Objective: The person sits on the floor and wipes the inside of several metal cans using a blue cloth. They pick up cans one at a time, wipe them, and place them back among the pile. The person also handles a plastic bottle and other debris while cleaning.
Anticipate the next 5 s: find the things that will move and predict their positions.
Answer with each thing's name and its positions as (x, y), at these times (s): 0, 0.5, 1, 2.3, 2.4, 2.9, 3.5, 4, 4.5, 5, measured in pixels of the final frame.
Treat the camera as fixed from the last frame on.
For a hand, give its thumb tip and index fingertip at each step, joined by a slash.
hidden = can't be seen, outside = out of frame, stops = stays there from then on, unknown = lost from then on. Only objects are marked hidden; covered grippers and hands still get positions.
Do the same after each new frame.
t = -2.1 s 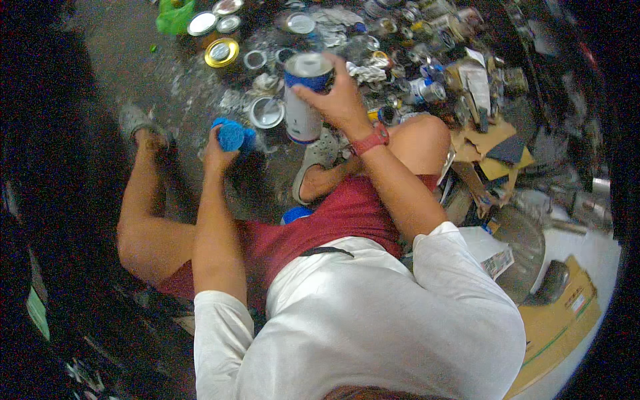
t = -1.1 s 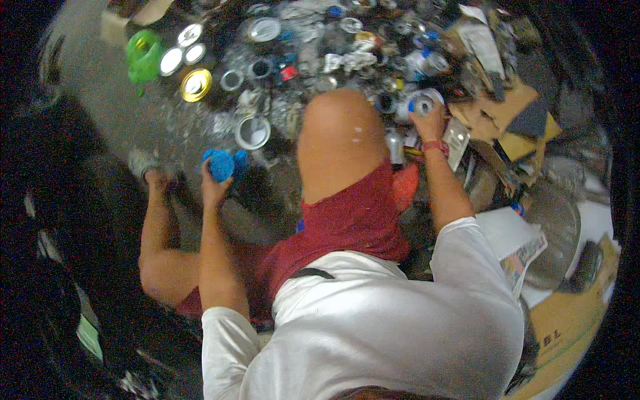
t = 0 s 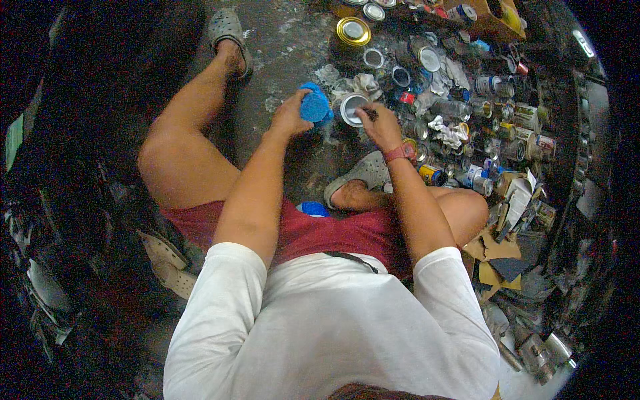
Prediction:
left hand: (310, 125)/(308, 90) (312, 126)/(309, 90) (313, 104)/(309, 91) (312, 106)/(303, 92) (313, 106)/(303, 92) (310, 109)/(288, 95) (311, 108)/(284, 102) (311, 109)/(280, 104) (309, 109)/(284, 101) (312, 113)/(310, 103)

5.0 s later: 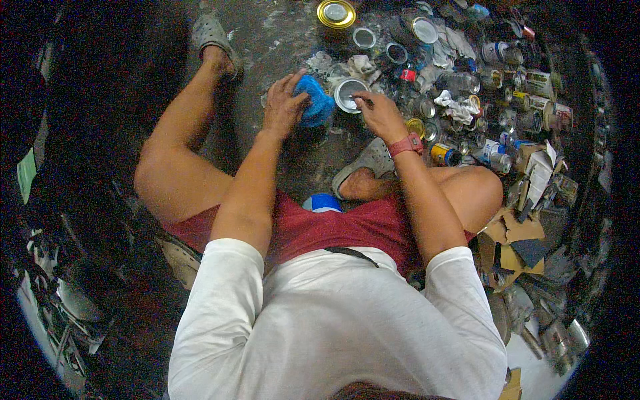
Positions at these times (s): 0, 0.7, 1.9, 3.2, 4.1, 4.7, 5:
blue straining cloth: (314, 101) (311, 98) (309, 99) (318, 93) (323, 92) (320, 85) (320, 85)
open can of pale paint: (351, 96) (351, 96) (351, 96) (358, 97) (341, 111) (341, 106) (342, 106)
left hand: (308, 104)/(304, 94) (309, 116)/(298, 97) (307, 117)/(296, 85) (317, 111)/(306, 79) (328, 113)/(317, 86) stops
right hand: (356, 100)/(357, 96) (354, 98)/(354, 95) (362, 95)/(368, 91) (355, 116)/(368, 68) (353, 117)/(340, 82) (348, 96)/(339, 80) (353, 102)/(341, 77)

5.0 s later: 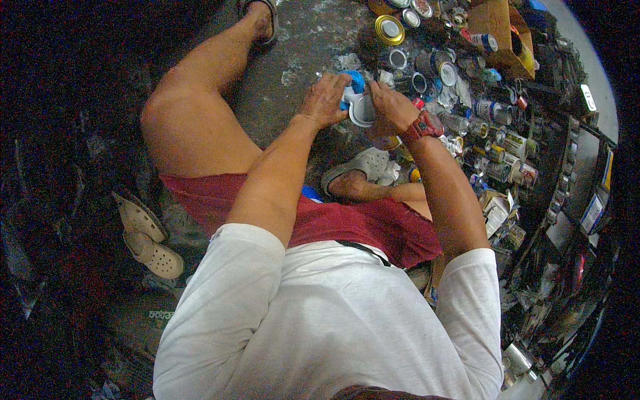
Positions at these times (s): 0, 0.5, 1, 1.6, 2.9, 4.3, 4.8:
right hand: (375, 110)/(373, 85) (373, 117)/(372, 86) (373, 100)/(371, 86) (370, 94)/(370, 84) (371, 112)/(368, 85) (371, 127)/(367, 80) (376, 124)/(369, 78)

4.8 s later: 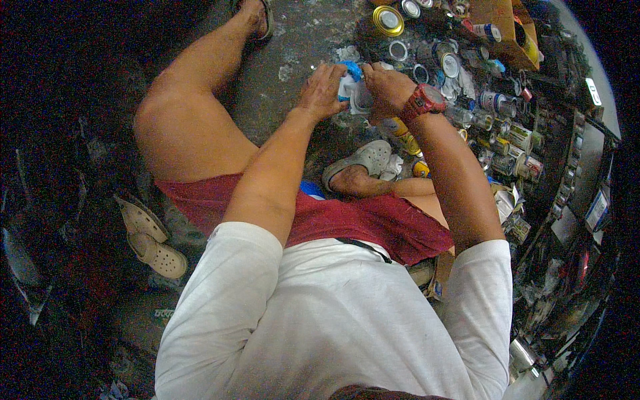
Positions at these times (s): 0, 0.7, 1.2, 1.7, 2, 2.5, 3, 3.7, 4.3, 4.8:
blue straining cloth: (349, 76) (348, 79) (346, 78) (343, 81) (343, 81) (342, 81) (334, 88) (343, 93) (349, 88) (344, 94)
spray gun with metal cup: hidden (344, 85) (340, 81) (336, 84) (335, 83) (337, 83) (337, 80) (338, 76) (330, 80) (314, 81)
open can of pale paint: (363, 99) (375, 96) (383, 102) (377, 104) (386, 103) stops
dark-handled stirring blade: hidden (390, 76) (390, 99) (387, 102) hidden hidden hidden hidden (395, 105) (395, 105)
left hand: (344, 101)/(343, 71) (344, 98)/(343, 67) (340, 96)/(335, 64) (335, 96)/(332, 62) (334, 96)/(331, 62) (339, 96)/(334, 59) (324, 66)/(315, 57) (332, 87)/(328, 79) (332, 96)/(311, 89) (303, 97)/(286, 76)
right hand: (376, 119)/(368, 72) (380, 119)/(385, 68) (370, 114)/(399, 88) (359, 115)/(395, 96) (366, 105)/(385, 98) (350, 86)/(347, 72) (348, 87)/(346, 71) (352, 88)/(350, 74) (341, 87)/(358, 79) (336, 95)/(358, 81)

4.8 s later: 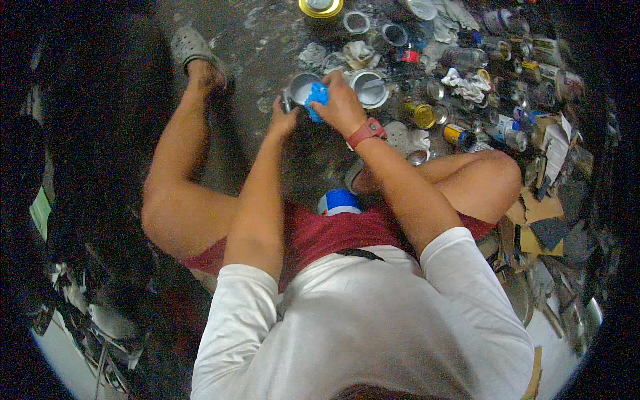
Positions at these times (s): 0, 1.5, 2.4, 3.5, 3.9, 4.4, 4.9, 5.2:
tall blue and white can: hidden hidden hidden (478, 148) (487, 173) (547, 159) (449, 71) (438, 44)
blue straining cloth: (317, 101) (378, 92) (377, 89) (374, 80) stops
spray gun with metal cup: (303, 90) (309, 88) (292, 81) (283, 53) (309, 61) (339, 61) (357, 59) (353, 56)
left hand: (298, 111)/(276, 97) (297, 114)/(286, 89) (287, 107)/(273, 80) (281, 111)/(286, 93) (305, 103)/(298, 72) (319, 97)/(303, 64) (330, 86)/(325, 55) (334, 80)/(328, 50)
right hand: (312, 104)/(327, 80) (378, 100)/(392, 83) (381, 82)/(416, 71) (466, 136)/(487, 153) (474, 165)/(502, 179) (527, 159)/(566, 155) (416, 90)/(397, 36) (382, 49)/(379, 39)

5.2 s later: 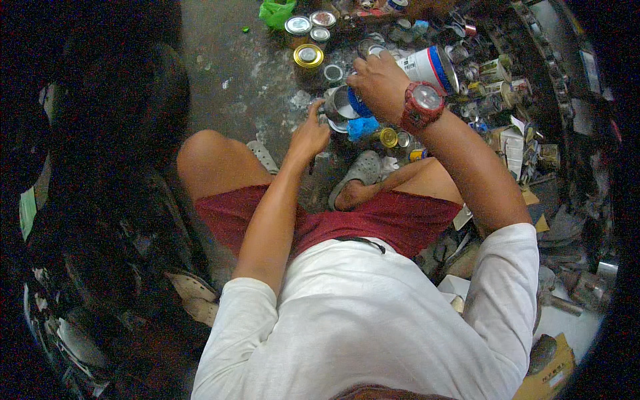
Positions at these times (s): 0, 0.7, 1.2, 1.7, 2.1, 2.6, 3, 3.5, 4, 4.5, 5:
tall blue and white can: (405, 80) (391, 61) (385, 55) (384, 51) (388, 54) (388, 38) (453, 90) (535, 236) (468, 197) hidden hidden
spray gun with metal cup: (339, 104) (339, 99) (338, 95) (337, 93) (334, 94) (322, 88) (308, 98) (254, 156) (260, 149) (304, 139) (321, 124)
left hand: (324, 126)/(318, 101) (328, 119)/(322, 94) (329, 116)/(321, 89) (328, 109)/(321, 89) (324, 114)/(317, 90) (310, 102)/(303, 78) (298, 131)/(291, 99) (270, 201)/(253, 166) (271, 201)/(264, 172) (295, 187)/(270, 149) (303, 171)/(281, 133)
right hand: (362, 91)/(359, 83) (353, 80)/(352, 75) (347, 73)/(347, 68) (346, 70)/(343, 65) (348, 72)/(345, 67) (333, 62)/(336, 57) (424, 78)/(464, 6) (534, 228)/(557, 225) (459, 200)/(483, 195) (451, 135)/(451, 119) (387, 129)/(393, 137)

